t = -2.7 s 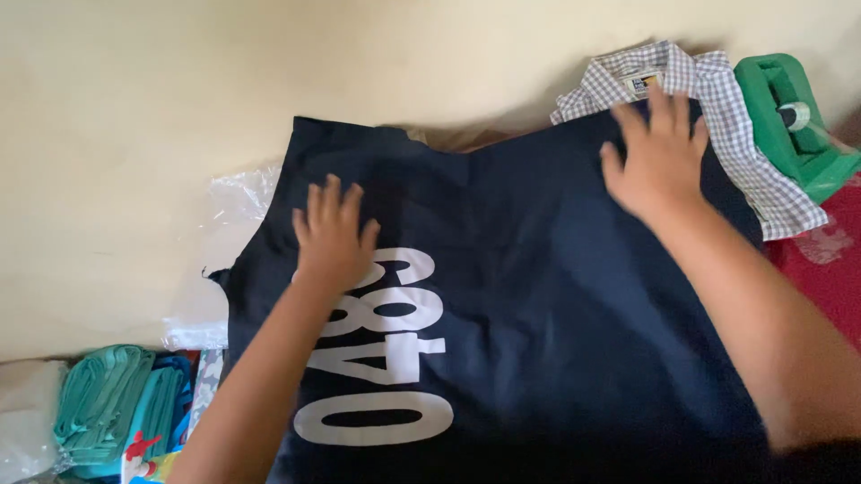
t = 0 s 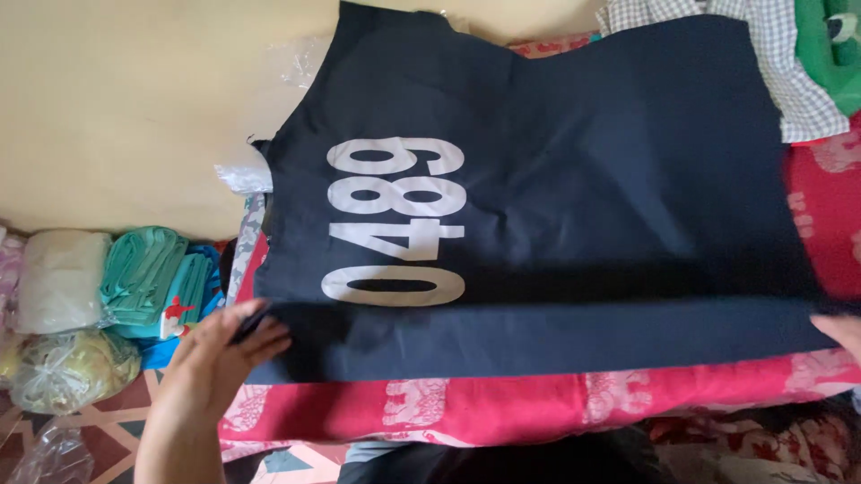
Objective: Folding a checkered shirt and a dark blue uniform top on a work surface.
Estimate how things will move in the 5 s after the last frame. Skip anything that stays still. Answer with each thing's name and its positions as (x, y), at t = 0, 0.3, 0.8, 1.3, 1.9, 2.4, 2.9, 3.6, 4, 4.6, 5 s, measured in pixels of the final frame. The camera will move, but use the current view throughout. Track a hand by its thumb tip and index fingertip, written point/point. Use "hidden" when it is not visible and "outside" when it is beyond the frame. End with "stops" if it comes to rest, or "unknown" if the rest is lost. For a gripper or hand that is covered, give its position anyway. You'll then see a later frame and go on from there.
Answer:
dark blue uniform top with white numbers: (525, 222) (522, 206) (525, 208) (523, 214) (525, 247) (521, 235) (519, 240) (526, 235) (536, 223) (531, 221) (539, 214)
left hand: (225, 320)/(261, 308) (264, 249)/(301, 251) (266, 296)/(246, 267) (261, 334)/(256, 333) (241, 380)/(230, 377) (331, 280)/(342, 244) (364, 277)/(357, 256) (351, 266)/(355, 254) (366, 224)/(369, 208) (297, 263)/(288, 236) (269, 340)/(261, 324)
right hand: (814, 316)/(800, 306) (806, 244)/(789, 239) (807, 276)/(855, 257) (807, 302)/(833, 308) (840, 358)/(859, 374) (766, 278)/(750, 240) (778, 233)/(820, 231) (759, 274)/(761, 262) (788, 260)/(797, 255) (706, 251)/(724, 217) (455, 229)/(437, 204)

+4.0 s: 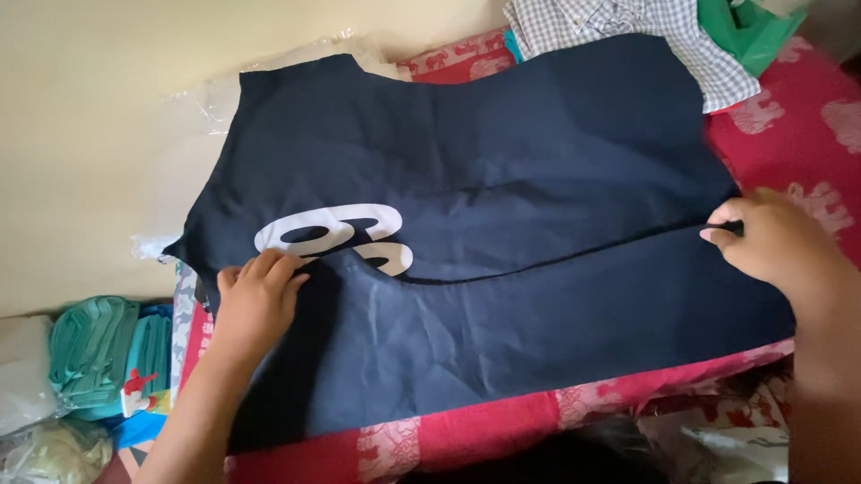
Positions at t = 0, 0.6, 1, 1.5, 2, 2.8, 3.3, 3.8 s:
left hand: (298, 280)/(299, 262) (226, 342)/(210, 315) (216, 425)/(205, 409) (238, 424)/(202, 404) (359, 387)/(328, 342) (257, 392)/(239, 359) (156, 423)/(131, 407) (371, 387)/(350, 328)
right hand: (716, 234)/(724, 227) (640, 243)/(651, 206) (388, 274)/(365, 250) (325, 279)/(320, 249) (316, 279)/(318, 262) (359, 391)/(354, 380) (503, 335)/(490, 317) (560, 337)/(557, 277)

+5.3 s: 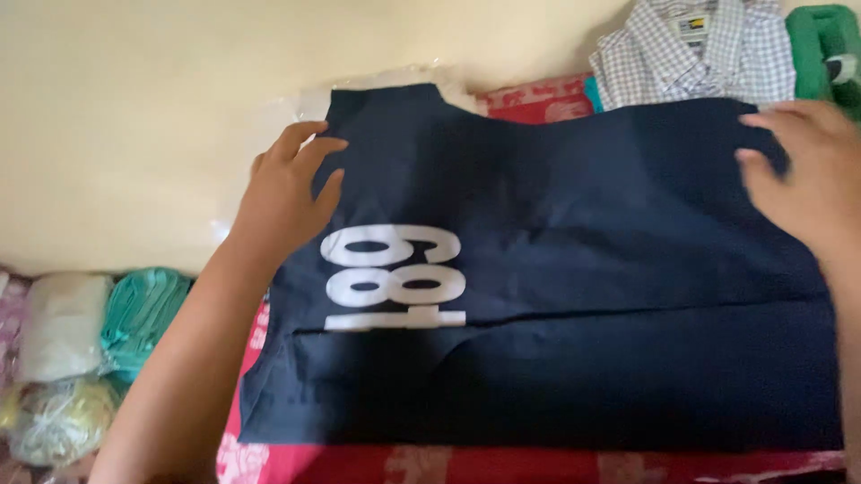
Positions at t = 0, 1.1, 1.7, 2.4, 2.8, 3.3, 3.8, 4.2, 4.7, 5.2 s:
dark blue uniform top with white numbers: (545, 280) (546, 284) (539, 319) (518, 323) (531, 326) (524, 331) (540, 320) (540, 320) (535, 320) (530, 314)
left hand: (336, 180)/(339, 149) (388, 118)/(389, 102) (323, 240)/(337, 224) (349, 392)/(364, 354) (375, 415)/(373, 382) (391, 423)/(375, 389) (366, 422)/(374, 380) (326, 419)/(330, 378) (304, 417)/(308, 390) (301, 302)/(294, 284)
right hand: (755, 161)/(759, 121) (719, 133)/(722, 108) (835, 262)/(830, 243) (830, 330)/(823, 315) (819, 225)/(840, 242) (793, 206)/(801, 220) (633, 282)/(638, 230) (607, 304)/(609, 256) (437, 399)/(416, 378) (436, 276)/(434, 282)

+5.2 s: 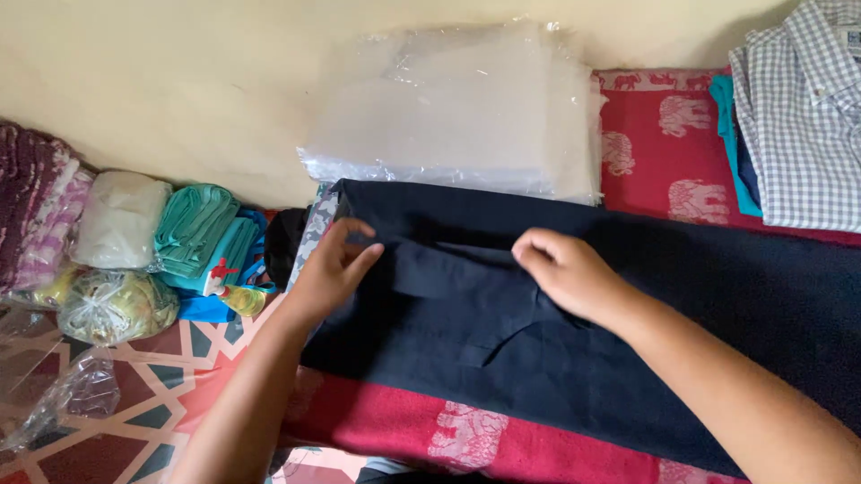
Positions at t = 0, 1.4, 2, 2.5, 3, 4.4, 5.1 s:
dark blue uniform top with white numbers: (605, 320) (597, 312) (596, 321) (596, 321) (596, 321) (592, 352) (599, 375)
left hand: (377, 258)/(372, 239) (389, 257)/(400, 236) (392, 257)/(404, 223) (353, 281)/(353, 246) (296, 336)/(279, 321) (272, 373)/(263, 381) (381, 313)/(374, 253)
right hand: (520, 262)/(514, 267) (506, 281)/(515, 253) (477, 293)/(467, 248) (572, 322)/(569, 251) outside unknown

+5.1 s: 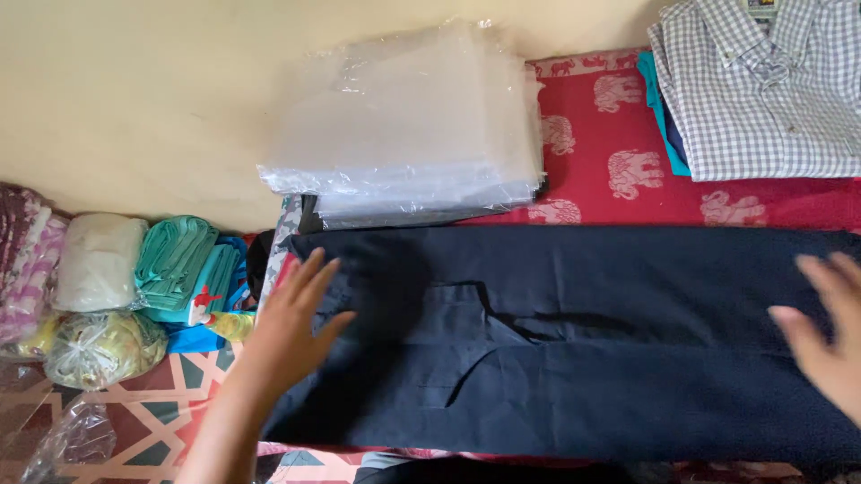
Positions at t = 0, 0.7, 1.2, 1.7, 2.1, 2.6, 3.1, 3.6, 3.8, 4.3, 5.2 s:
dark blue uniform top with white numbers: (579, 343) (579, 343) (579, 343) (579, 343) (579, 343) (579, 343) (595, 341) (606, 347) (602, 342) (504, 332) (509, 334)
left hand: (350, 318)/(336, 261) (380, 324)/(345, 251) (374, 323)/(336, 247) (372, 310)/(355, 253) (535, 327)/(554, 286) (712, 284)/(736, 249) (787, 256)/(785, 238) (823, 231)/(833, 225) (770, 224)/(789, 215) (650, 228)/(637, 221) (658, 240)/(652, 225)
right hand: (784, 316)/(810, 264) (722, 310)/(767, 254) (750, 302)/(803, 261) unknown

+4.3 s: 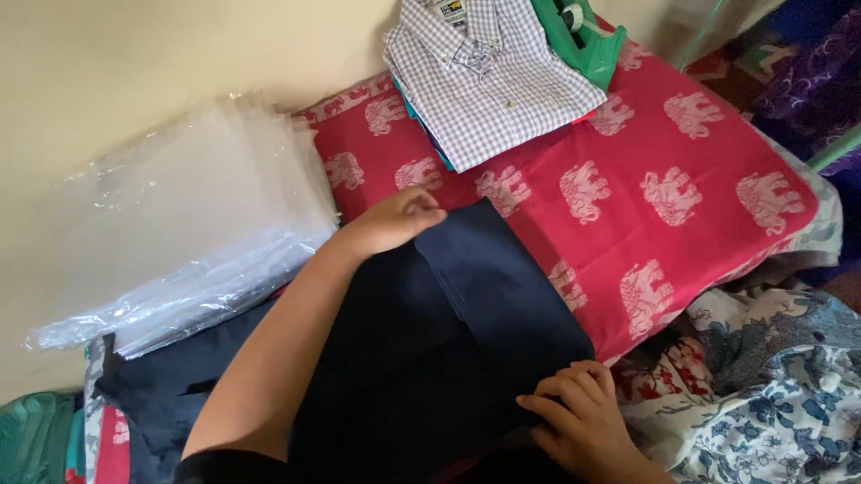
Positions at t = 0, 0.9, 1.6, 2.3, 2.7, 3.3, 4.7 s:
dark blue uniform top with white numbers: (357, 370) (364, 368) (369, 369) (379, 341) (368, 356) (357, 385) (396, 361)
left hand: (439, 217)/(436, 212) (456, 222)/(453, 209) (477, 209)/(461, 202) (474, 162)/(460, 149) (447, 218)/(467, 211) (130, 391)/(136, 359) (485, 193)/(460, 177)
right hand: (532, 427)/(521, 395) (551, 409)/(543, 385) (580, 371)/(591, 351) (598, 319)/(611, 302) (583, 337)/(588, 317) (541, 376)/(518, 354) (606, 344)/(620, 336)

